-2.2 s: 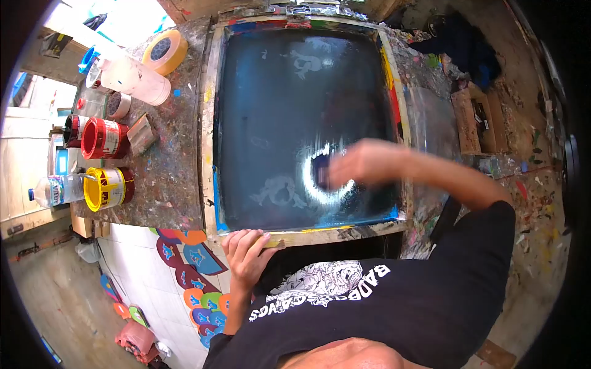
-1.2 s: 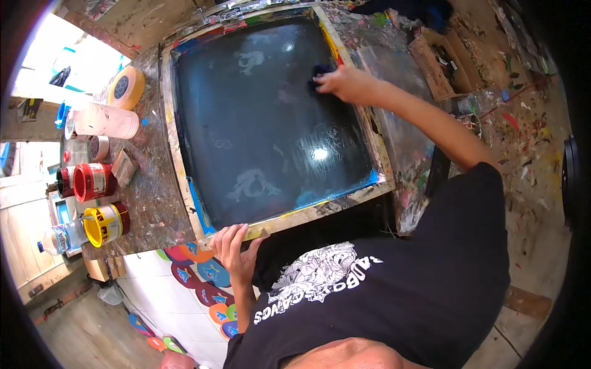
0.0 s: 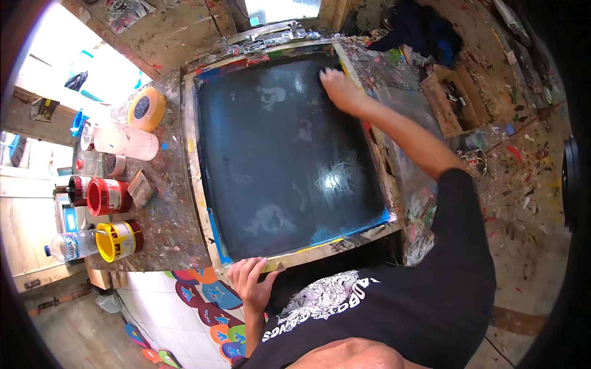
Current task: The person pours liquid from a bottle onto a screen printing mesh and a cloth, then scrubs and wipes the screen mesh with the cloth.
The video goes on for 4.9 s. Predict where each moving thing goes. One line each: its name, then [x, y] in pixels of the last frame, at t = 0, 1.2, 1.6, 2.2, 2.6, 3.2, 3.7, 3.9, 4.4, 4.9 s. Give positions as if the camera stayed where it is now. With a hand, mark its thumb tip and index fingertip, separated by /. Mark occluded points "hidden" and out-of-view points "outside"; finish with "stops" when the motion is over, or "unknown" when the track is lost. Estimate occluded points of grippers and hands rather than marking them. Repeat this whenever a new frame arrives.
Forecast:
large dark navy cloth: [326, 74] [211, 115] [210, 103] [205, 91] [200, 100] [204, 123] [222, 159] [226, 175] [218, 181] [340, 221]
wooden screen printing frame with dark mesh: [288, 150] [279, 152] [274, 153] [268, 154] [269, 155] [262, 165] [265, 164] [264, 162] [266, 166] [277, 167]
right hand: [328, 95]/[323, 86] [221, 133]/[209, 131] [219, 116]/[210, 113] [211, 101]/[203, 100] [209, 113]/[202, 108] [218, 130]/[208, 129] [238, 163]/[229, 163] [240, 175]/[230, 178] [234, 200]/[228, 200] [358, 228]/[343, 231]

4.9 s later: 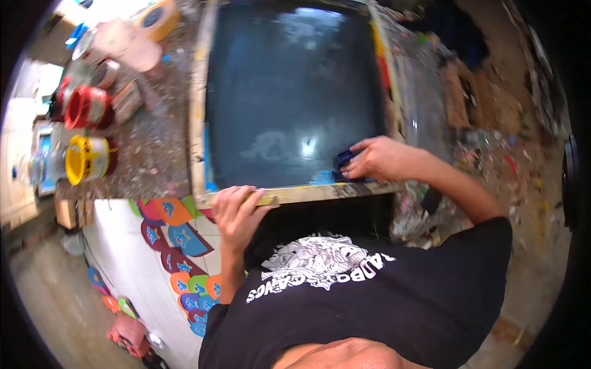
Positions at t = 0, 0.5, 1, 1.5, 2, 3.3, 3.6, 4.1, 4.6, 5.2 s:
large dark navy cloth: [344, 165] [327, 162] [342, 169] [320, 175] [312, 175] [334, 142] [369, 130] [355, 128] [244, 112] [160, 139]
right hand: [361, 177]/[345, 177] [339, 178]/[326, 178] [365, 177]/[345, 180] [338, 175]/[324, 178] [330, 177]/[315, 179] [355, 137]/[342, 133] [391, 139]/[378, 126] [365, 140]/[362, 114] [258, 123]/[239, 104] [165, 108]/[171, 93]

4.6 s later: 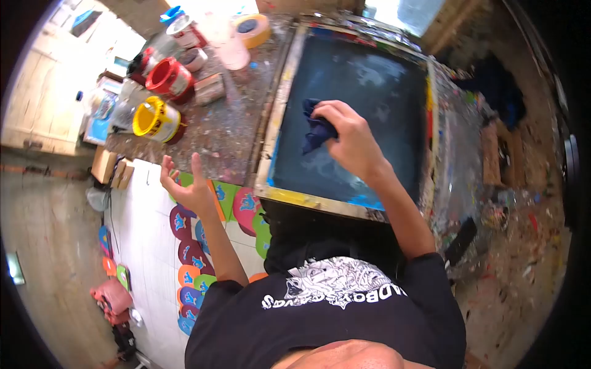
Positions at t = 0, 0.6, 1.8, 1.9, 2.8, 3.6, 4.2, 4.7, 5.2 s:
large dark navy cloth: [317, 126] [233, 128] stops
small dark navy cloth: hidden [242, 100] [381, 160] [385, 159] [385, 179] [377, 176] [382, 175] [416, 173] [418, 183]
white plastic bottle: [224, 44] [224, 44] [233, 35] [255, 63] [324, 161] [322, 148] [322, 145] [290, 77] [209, 53]
left hand: [200, 154]/[170, 156] [171, 122]/[138, 137] [259, 51]/[229, 28] [279, 99]/[256, 60] [310, 176]/[329, 137] [305, 160]/[336, 125] [305, 156]/[339, 121] [299, 109]/[281, 72] [228, 55]/[201, 48]
right hand: [328, 136]/[319, 115] [245, 105]/[253, 95] [381, 161]/[382, 148] [383, 166]/[393, 149] [389, 181]/[388, 164] [386, 174]/[382, 161] [393, 173]/[387, 160] [434, 169]/[426, 155] [425, 184]/[425, 165]

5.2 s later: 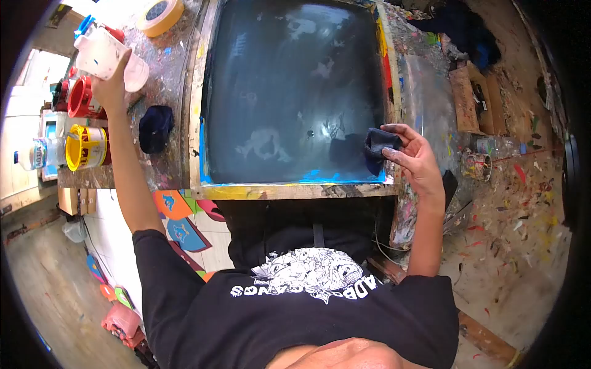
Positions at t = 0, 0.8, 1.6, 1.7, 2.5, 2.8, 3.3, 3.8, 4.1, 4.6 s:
small dark navy cloth: [379, 148] [381, 145] [338, 176] [315, 176] [371, 170] [361, 171] [351, 169] [338, 173] [309, 172] [316, 167]
white plastic bottle: [111, 59] [144, 63] stops
wooden screen printing frame with dark mesh: [295, 87] [295, 87] [289, 107] [290, 107] [292, 109] [293, 111] [293, 108] stops
left hand: [131, 53]/[105, 56] [146, 65]/[128, 56] [266, 201]/[247, 184] stops
right hand: [388, 148]/[385, 123] [381, 145]/[382, 136] [348, 176]/[335, 178] [333, 177]/[319, 180] [377, 179]/[369, 178] [364, 181]/[355, 178] [363, 175]/[351, 175] [345, 174]/[334, 175] [316, 180]/[296, 183] [320, 181]/[302, 183]

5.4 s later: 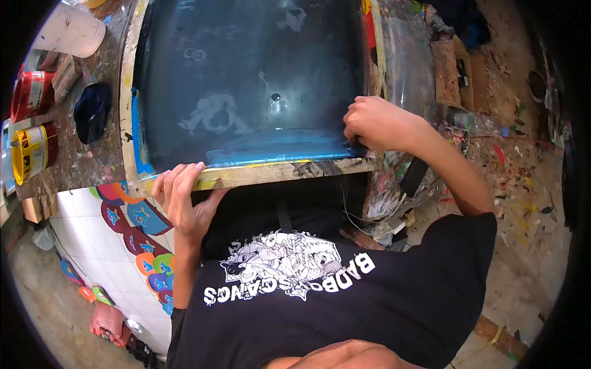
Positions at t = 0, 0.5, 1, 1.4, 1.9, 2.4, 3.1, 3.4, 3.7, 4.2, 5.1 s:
small dark navy cloth: [354, 141] [338, 147] [315, 145] [313, 147] [350, 122] [360, 103] [354, 114] [351, 118] [338, 133] [290, 139] [263, 151]
wooden screen printing frame with dark mesh: [252, 65] [254, 66] [254, 66] [255, 67] [252, 64] [249, 60] [252, 64] [253, 60] [259, 58] [262, 50] [259, 48]
right hand: [366, 144]/[358, 145] [351, 146]/[340, 144] [330, 153]/[320, 149] [323, 149]/[315, 147] [364, 134]/[359, 130] [364, 102]/[365, 100] [362, 91]/[361, 92] [354, 118]/[358, 119] [335, 137]/[330, 131] [295, 145]/[284, 142] [276, 155]/[261, 150]

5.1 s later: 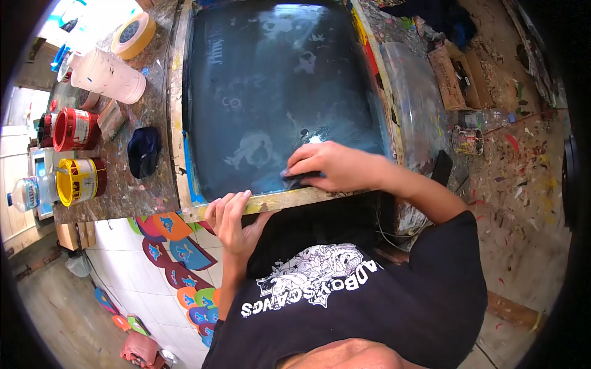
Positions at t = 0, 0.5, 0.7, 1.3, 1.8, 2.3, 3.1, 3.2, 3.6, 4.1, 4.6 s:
small dark navy cloth: [297, 177] [292, 178] [292, 176] [213, 193] [214, 172] [256, 125] [312, 114] [314, 82] [296, 60] [244, 76] [210, 150]
wooden screen printing frame with dark mesh: [282, 94] [283, 93] [279, 93] [274, 94] [284, 88] [283, 87] [280, 85] [278, 84] [275, 85] [274, 84] [268, 82]
left hand: [268, 206]/[246, 192] [268, 205]/[247, 194] [267, 205]/[246, 194] [269, 207]/[248, 200] [269, 209]/[239, 207] [270, 211]/[222, 205] [278, 211]/[223, 200] [277, 212]/[225, 201] [275, 213]/[224, 202] [274, 213]/[228, 202] [280, 212]/[233, 201]
right hand: [308, 180]/[295, 177] [304, 181]/[294, 185] [304, 178]/[294, 183] [240, 182]/[231, 183] [235, 161]/[219, 168] [278, 127]/[268, 128] [331, 125]/[324, 125] [333, 109]/[321, 105] [304, 87]/[299, 82] [264, 85]/[255, 83] [227, 132]/[215, 135]

